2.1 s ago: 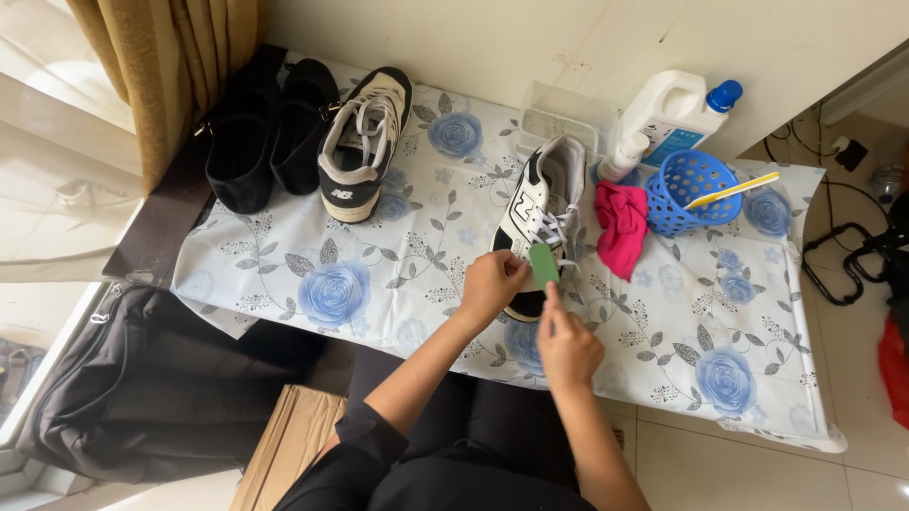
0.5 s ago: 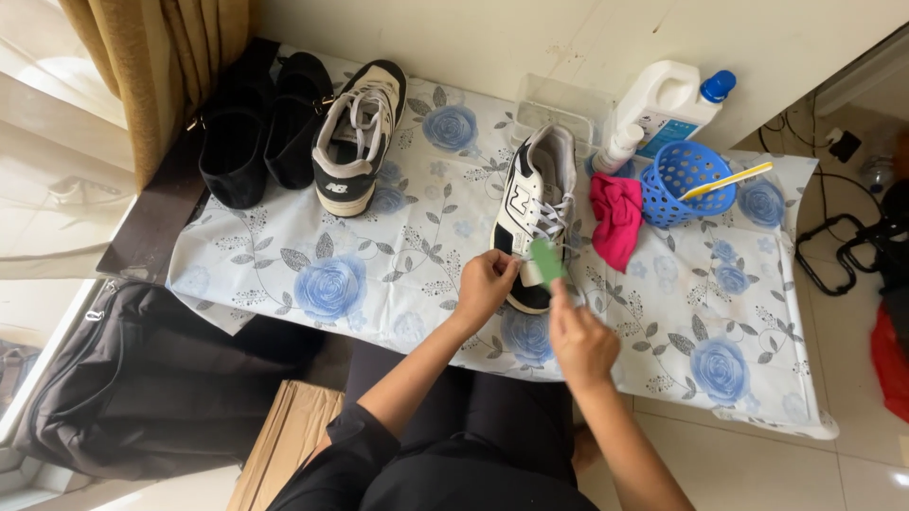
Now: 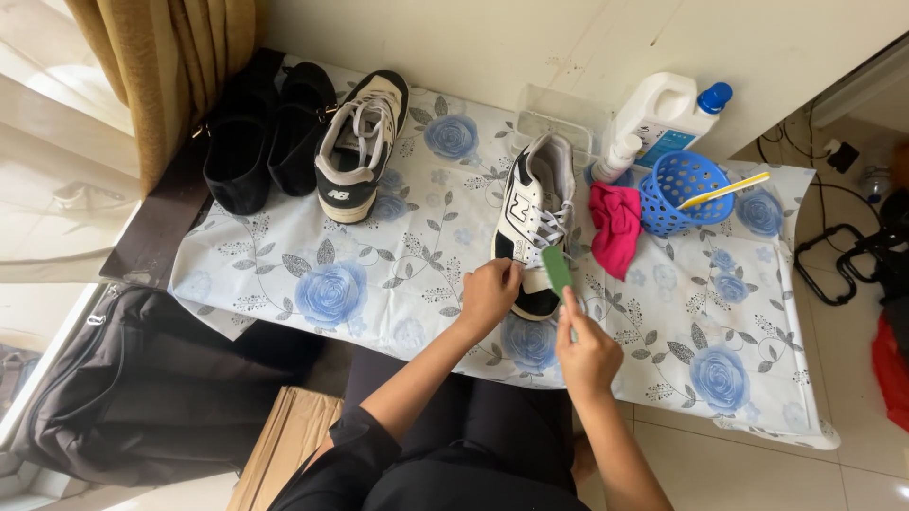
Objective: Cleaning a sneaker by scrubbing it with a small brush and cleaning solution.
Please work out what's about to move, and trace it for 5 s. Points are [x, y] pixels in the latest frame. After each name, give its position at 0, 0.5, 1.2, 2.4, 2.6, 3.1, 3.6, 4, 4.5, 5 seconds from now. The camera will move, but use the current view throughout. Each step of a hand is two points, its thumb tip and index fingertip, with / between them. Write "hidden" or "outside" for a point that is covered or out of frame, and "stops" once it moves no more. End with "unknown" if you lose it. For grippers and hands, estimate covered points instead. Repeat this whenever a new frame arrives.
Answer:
green scrub brush with white bristles: [561, 278] [562, 274] [554, 270] [606, 234] [620, 233] [609, 231] [602, 127] [590, 143] [605, 155] [603, 139]
white and black New Balance sneaker: [537, 223] [535, 223] [536, 222] [542, 224] [542, 224] [525, 215] [507, 222] [507, 222] [507, 222] [514, 217]
left hand: [514, 267]/[515, 286] [514, 265]/[514, 284] [513, 268]/[518, 283] [460, 250]/[467, 263] [438, 224]/[411, 198] [514, 319]/[550, 291] [561, 329]/[543, 305] [513, 311]/[515, 311] [364, 249]/[350, 240] [471, 245]/[465, 240]
right hand: [569, 310]/[566, 289] [567, 301]/[570, 278] [559, 296]/[557, 277] [616, 261]/[615, 243] [626, 256]/[615, 269] [619, 248]/[614, 273] [605, 138]/[610, 132] [602, 146]/[611, 153] [615, 171]/[616, 167] [604, 158]/[612, 146]

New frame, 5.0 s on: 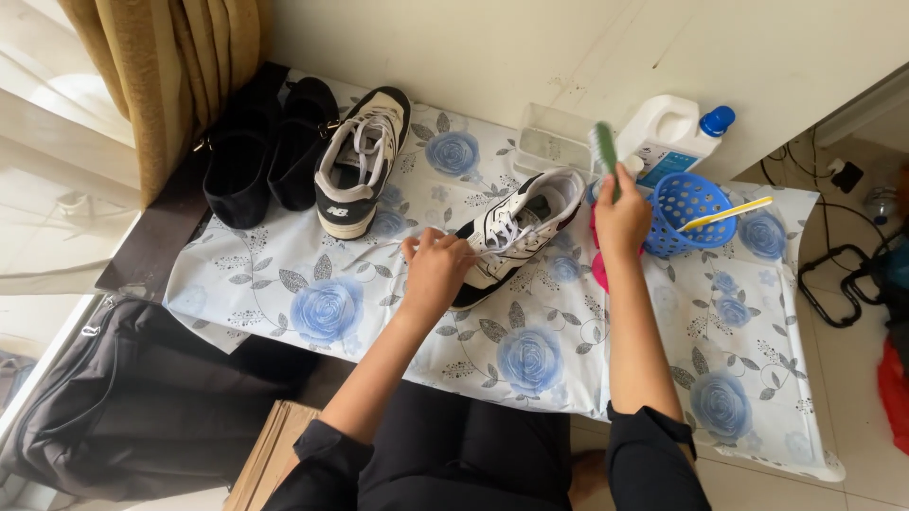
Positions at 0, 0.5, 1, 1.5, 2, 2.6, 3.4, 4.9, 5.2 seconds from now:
green scrub brush with white bristles: [608, 156] [553, 232] [485, 292] [526, 255] [507, 269] [490, 285] [527, 239] stops
left hand: [473, 261]/[467, 256] [452, 271]/[455, 274] [449, 281]/[456, 281] [451, 288]/[461, 284] [449, 290]/[460, 284] [452, 291]/[461, 285] [451, 274]/[436, 262] [452, 281]/[458, 275] [454, 282]/[461, 278]
right hand: [608, 176]/[617, 163] [554, 268]/[562, 244] [501, 319]/[493, 299] [539, 284]/[538, 266] [521, 292]/[517, 270] [503, 312]/[500, 288] [537, 267]/[538, 245] stops

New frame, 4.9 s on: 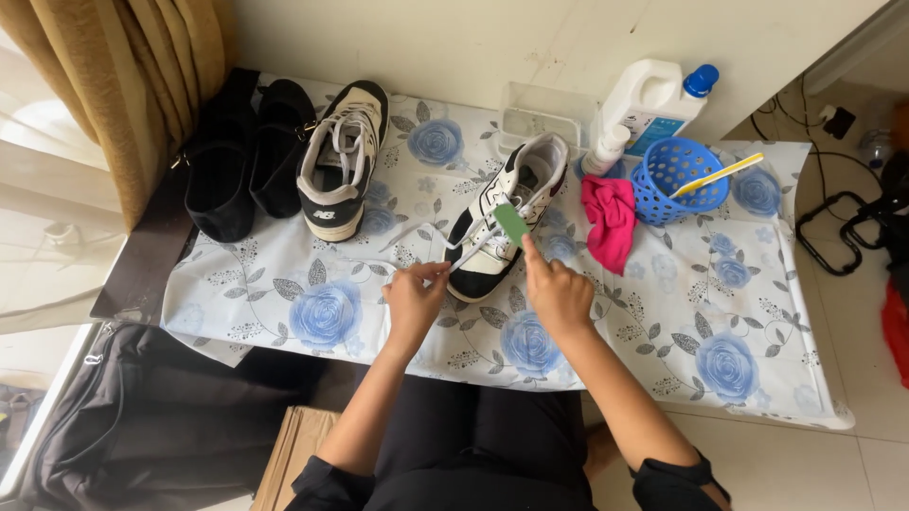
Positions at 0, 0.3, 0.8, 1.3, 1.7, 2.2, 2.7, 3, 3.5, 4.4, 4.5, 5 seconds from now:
green scrub brush with white bristles: [516, 231] [518, 231] [482, 267] [543, 219] [517, 238] [487, 267] [543, 220] [543, 234] [515, 217] [482, 276] [475, 276] [521, 244]
left hand: [444, 275]/[450, 268] [446, 276]/[453, 271] [446, 276]/[453, 273] [433, 265]/[444, 258] [453, 287]/[460, 281] [448, 287]/[459, 280] [445, 284]/[457, 277] [506, 259]/[508, 263] [492, 262]/[487, 258] [437, 291]/[455, 279] [422, 292]/[438, 277] [431, 284]/[436, 285]
right hand: [531, 258]/[528, 233] [534, 257]/[532, 231] [505, 296]/[491, 271] [557, 247]/[551, 228] [536, 253]/[523, 233] [506, 290]/[494, 267] [555, 247]/[551, 226] [562, 251]/[534, 246] [526, 223]/[509, 232] [503, 306]/[490, 281] [497, 306]/[481, 281] [540, 275]/[530, 253]

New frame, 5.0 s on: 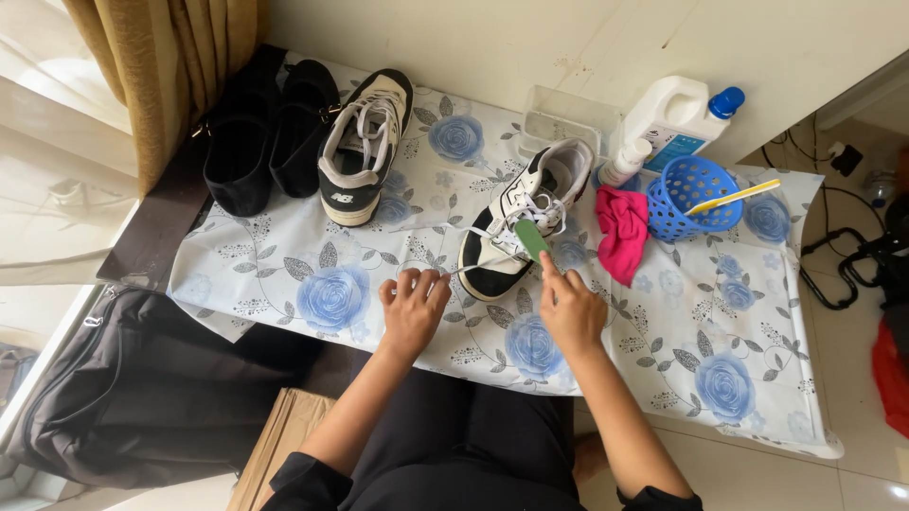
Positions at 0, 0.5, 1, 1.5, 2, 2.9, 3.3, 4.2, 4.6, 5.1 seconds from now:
green scrub brush with white bristles: [534, 244] [614, 139] [593, 134] [611, 162] [527, 253] [534, 242] [500, 269] [538, 246] [517, 257] [541, 251]
left hand: [442, 278]/[447, 279] [484, 274]/[477, 273] [469, 264]/[466, 273] [476, 274]/[470, 277] [474, 273]/[471, 277] [473, 274]/[470, 278] [474, 272]/[470, 275] [516, 243]/[512, 239] [488, 260]/[484, 259] [487, 263]/[482, 262]
right hand: [551, 277]/[542, 254] [619, 156]/[628, 146] [605, 141]/[608, 143] [616, 188]/[618, 180] [536, 283]/[533, 262] [544, 278]/[536, 252] [520, 299]/[503, 274] [551, 278]/[551, 254] [524, 289]/[523, 263] [551, 283]/[551, 256]

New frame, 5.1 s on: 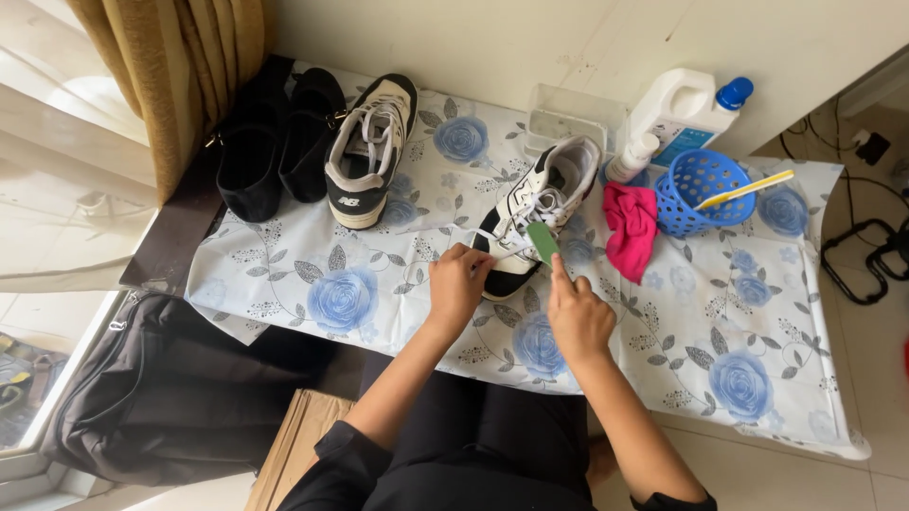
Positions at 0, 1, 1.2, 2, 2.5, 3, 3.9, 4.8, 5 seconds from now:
green scrub brush with white bristles: [547, 250] [570, 254] [544, 252] [574, 203] [539, 179] [563, 188] [591, 132] [539, 251] [519, 258]
left hand: [493, 263]/[488, 262] [492, 265]/[485, 265] [488, 262]/[479, 263] [518, 283]/[516, 277] [543, 252]/[529, 235] [526, 248]/[524, 258] [489, 266]/[493, 269] [487, 269]/[485, 277] [486, 268]/[485, 276]
right hand: [558, 282]/[557, 255] [565, 283]/[566, 254] [552, 285]/[554, 259] [554, 224]/[583, 202] [528, 210]/[550, 174] [549, 215]/[579, 189] [603, 134]/[604, 134] [547, 281]/[547, 258] [527, 286]/[526, 263]

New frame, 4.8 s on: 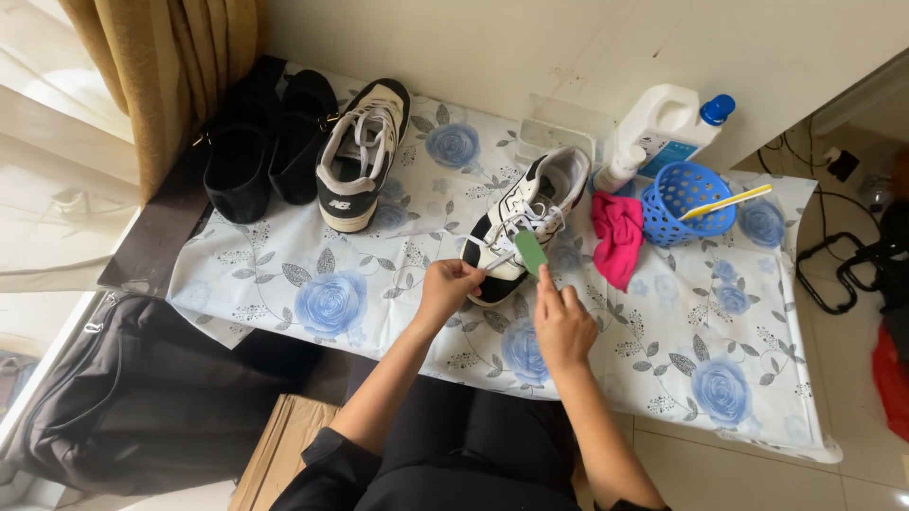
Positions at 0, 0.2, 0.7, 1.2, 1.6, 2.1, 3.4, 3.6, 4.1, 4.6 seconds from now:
green scrub brush with white bristles: [534, 258] [514, 264] [509, 272] [505, 281] [533, 264] [528, 269] [535, 262] [520, 272] [511, 274] [505, 280]
right hand: [542, 288]/[542, 265] [522, 292]/[521, 270] [521, 300]/[515, 277] [518, 305]/[511, 289] [545, 289]/[540, 271] [543, 292]/[536, 274] [550, 288]/[545, 268] [533, 299]/[528, 278] [525, 300]/[518, 280] [522, 306]/[511, 284]

